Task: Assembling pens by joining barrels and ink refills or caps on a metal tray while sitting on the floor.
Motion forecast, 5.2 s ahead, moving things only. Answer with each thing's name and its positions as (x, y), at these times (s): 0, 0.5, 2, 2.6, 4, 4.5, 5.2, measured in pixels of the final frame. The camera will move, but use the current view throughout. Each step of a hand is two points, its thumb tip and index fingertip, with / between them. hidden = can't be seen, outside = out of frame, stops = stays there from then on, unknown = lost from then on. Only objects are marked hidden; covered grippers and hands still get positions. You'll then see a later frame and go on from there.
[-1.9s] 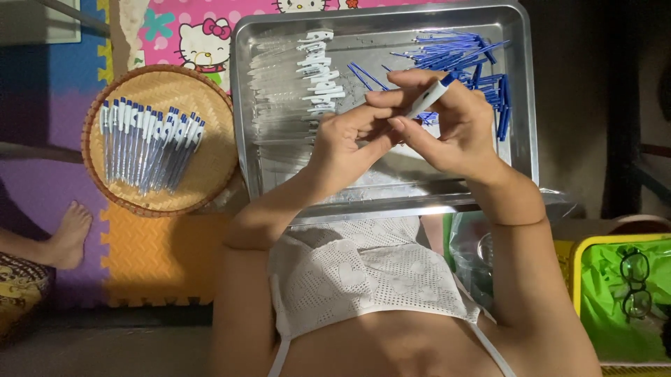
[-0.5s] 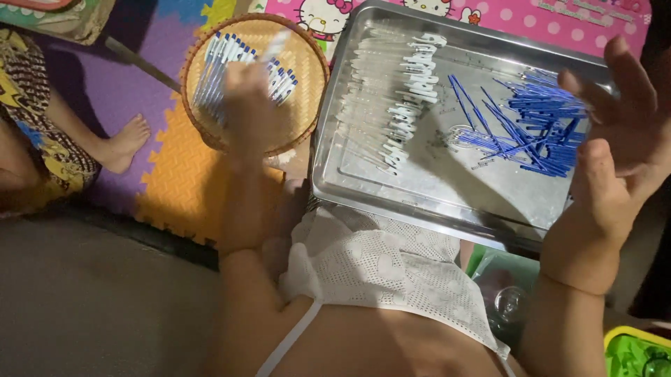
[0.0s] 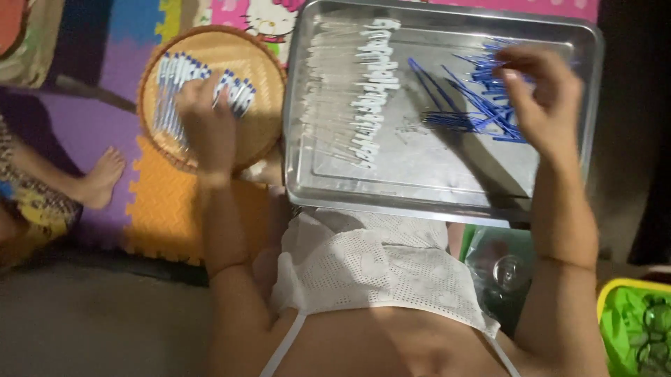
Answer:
clear pen barrel with white clip: hidden hidden hidden hidden hidden (348, 73) (414, 105)
thin blue ink refill: hidden hidden (504, 123) (502, 123) (504, 90) (502, 88) (518, 120)
left hand: (225, 91)/(222, 74) (410, 100)/(410, 89) (432, 122)/(439, 111) (435, 128)/(442, 117) (361, 73)/(362, 59) (364, 75)/(362, 65) (422, 106)/(437, 81)
right hand: (508, 72)/(506, 53) (451, 132)/(452, 121) (493, 125)/(478, 119) (490, 123)/(483, 117) (498, 91)/(494, 83) (496, 88)/(492, 82) (500, 112)/(495, 109)

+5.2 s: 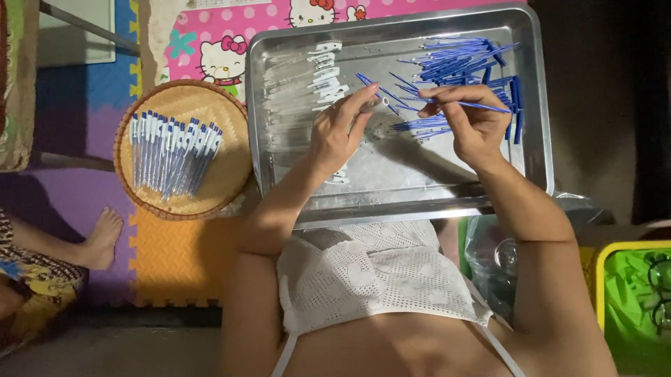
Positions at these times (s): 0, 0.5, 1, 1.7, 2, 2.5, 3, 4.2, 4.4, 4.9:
clear pen barrel with white clip: (362, 110) (380, 121) (383, 119) (355, 108) (354, 106) (356, 105) (355, 106) (366, 109) (374, 118) (378, 123)
thin blue ink refill: (464, 104) (444, 106) hidden hidden hidden hidden hidden hidden hidden hidden
dark blue pen plunger: hidden hidden hidden hidden hidden hidden hidden (427, 94) (424, 103) (419, 113)
left hand: (372, 109)/(376, 84) (382, 121)/(400, 104) (387, 126)/(396, 104) (361, 98)/(369, 75) (361, 99)/(367, 78) (362, 98)/(368, 79) (360, 99)/(367, 79) (386, 118)/(385, 105) (390, 130)/(393, 116) (394, 134)/(397, 123)
right hand: (445, 100)/(441, 97) (424, 109)/(420, 106) (412, 110)/(392, 86) (437, 125)/(436, 117) (450, 67)/(451, 56) (437, 68)/(440, 65) (442, 59)/(446, 48) (421, 105)/(422, 103) (421, 114)/(428, 96) (424, 117)/(419, 104)

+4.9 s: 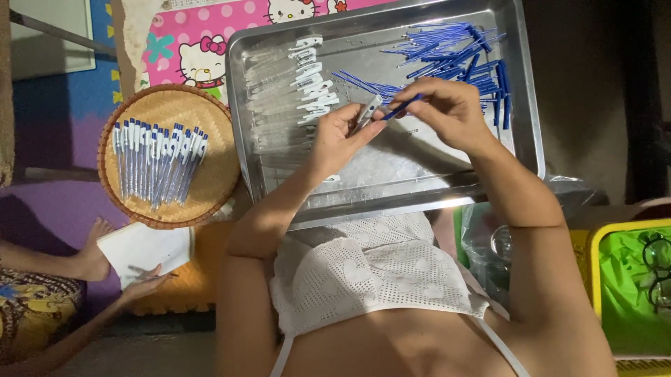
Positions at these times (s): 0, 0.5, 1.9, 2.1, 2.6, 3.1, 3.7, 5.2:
clear pen barrel with white clip: (364, 118) (374, 125) (377, 127) (393, 133) (385, 140) (413, 153) (417, 140) (401, 104)
dark blue pen plunger: (403, 106) (420, 90) (401, 98) (428, 93) (435, 105) (443, 119) (449, 99) hidden
left hand: (380, 128)/(383, 118) (384, 134)/(396, 121) (384, 134)/(391, 126) (392, 149)/(411, 126) (388, 149)/(408, 133) (404, 177)/(432, 159) (411, 167)/(440, 146) (396, 119)/(406, 101)
right hand: (408, 110)/(402, 97) (427, 87)/(422, 79) (395, 100)/(392, 100) (412, 95)/(408, 90) (421, 110)/(402, 96) (450, 119)/(453, 111) (454, 103)/(457, 90) (430, 79)/(409, 112)

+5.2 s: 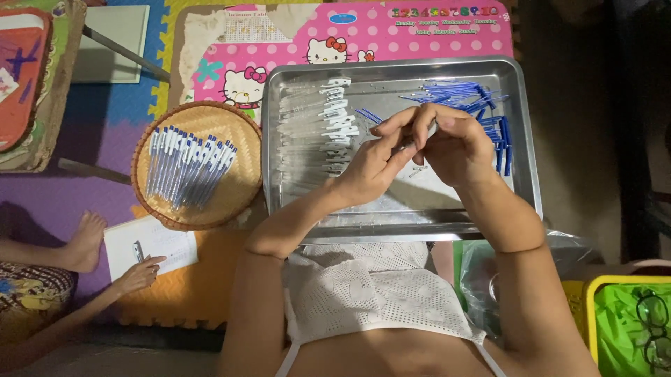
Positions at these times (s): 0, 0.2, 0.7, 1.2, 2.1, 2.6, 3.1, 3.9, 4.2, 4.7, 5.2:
clear pen barrel with white clip: (417, 137) (418, 133) (417, 127) (417, 122) (182, 163) hidden hidden hidden hidden hidden hidden
left hand: (411, 150)/(420, 137) (414, 149)/(424, 136) (410, 145)/(426, 144) (416, 141)/(431, 121) (197, 163)/(186, 150) (291, 298)/(294, 296) (293, 307)/(291, 303) (367, 106)/(371, 102) (376, 96)/(380, 92) (390, 108)/(397, 95) (389, 139)/(391, 131)
right hand: (444, 118)/(424, 143) (441, 115)/(417, 136) (391, 137)/(399, 119) (437, 95)/(411, 128) (434, 113)/(432, 84) (456, 106)/(456, 82) (453, 112)/(450, 92) (460, 118)/(461, 114) (462, 117)/(462, 111) (454, 108)/(452, 101) (452, 109)/(453, 104)

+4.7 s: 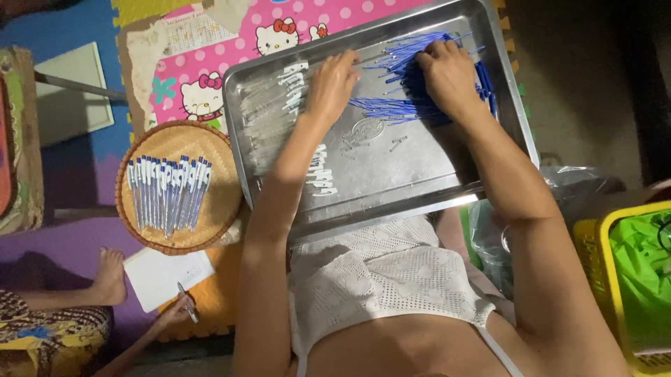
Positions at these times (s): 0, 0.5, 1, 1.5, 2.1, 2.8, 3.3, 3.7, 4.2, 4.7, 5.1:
thin blue ink refill: hidden hidden hidden hidden (374, 115) (423, 100) (416, 120) (418, 119) (376, 111) (394, 84) (378, 84)
left hand: (354, 76)/(358, 59) (361, 110)/(361, 101) (360, 121)/(368, 113) (357, 117)/(364, 109) (361, 121)/(356, 110) (343, 134)/(340, 120) (338, 130)/(334, 117) (337, 130)/(332, 118) (349, 131)/(337, 114) (313, 115)/(315, 105) (312, 121)/(313, 108)
right hand: (424, 60)/(420, 52) (422, 61)/(423, 55) (428, 72)/(417, 58) (401, 73)/(394, 71) (365, 119)/(359, 110) (409, 111)/(415, 101) (408, 124)/(416, 119) (411, 122)/(419, 115) (386, 110)/(383, 104) (405, 82)/(404, 75) (386, 82)/(385, 76)

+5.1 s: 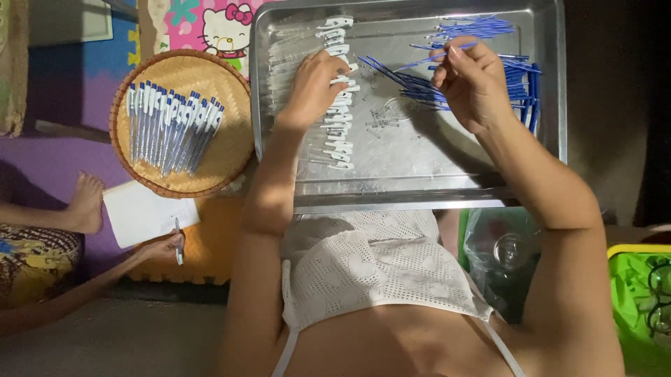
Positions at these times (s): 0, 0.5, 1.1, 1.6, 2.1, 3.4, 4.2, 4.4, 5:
clear pen barrel with white clip: (320, 76) (317, 73) (353, 95) (398, 101) (406, 116) (368, 90) (394, 105) (410, 128) (412, 136)
dark blue pen plunger: hidden hidden hidden hidden hidden (463, 97) (448, 107) (480, 83) (458, 91)
left hand: (344, 84)/(349, 69) (342, 69)/(348, 56) (382, 96)/(388, 76) (394, 88)/(405, 81) (411, 121)/(428, 109) (372, 89)/(388, 71) (398, 114)/(416, 92) (412, 140)/(432, 118) (416, 145)/(435, 126)
right hand: (453, 54)/(452, 47) (462, 53)/(463, 48) (450, 66)/(449, 57) (433, 77)/(432, 66) (440, 77)/(456, 37) (458, 112)/(458, 101) (452, 111)/(451, 103) (493, 77)/(484, 74) (451, 98)/(452, 93)

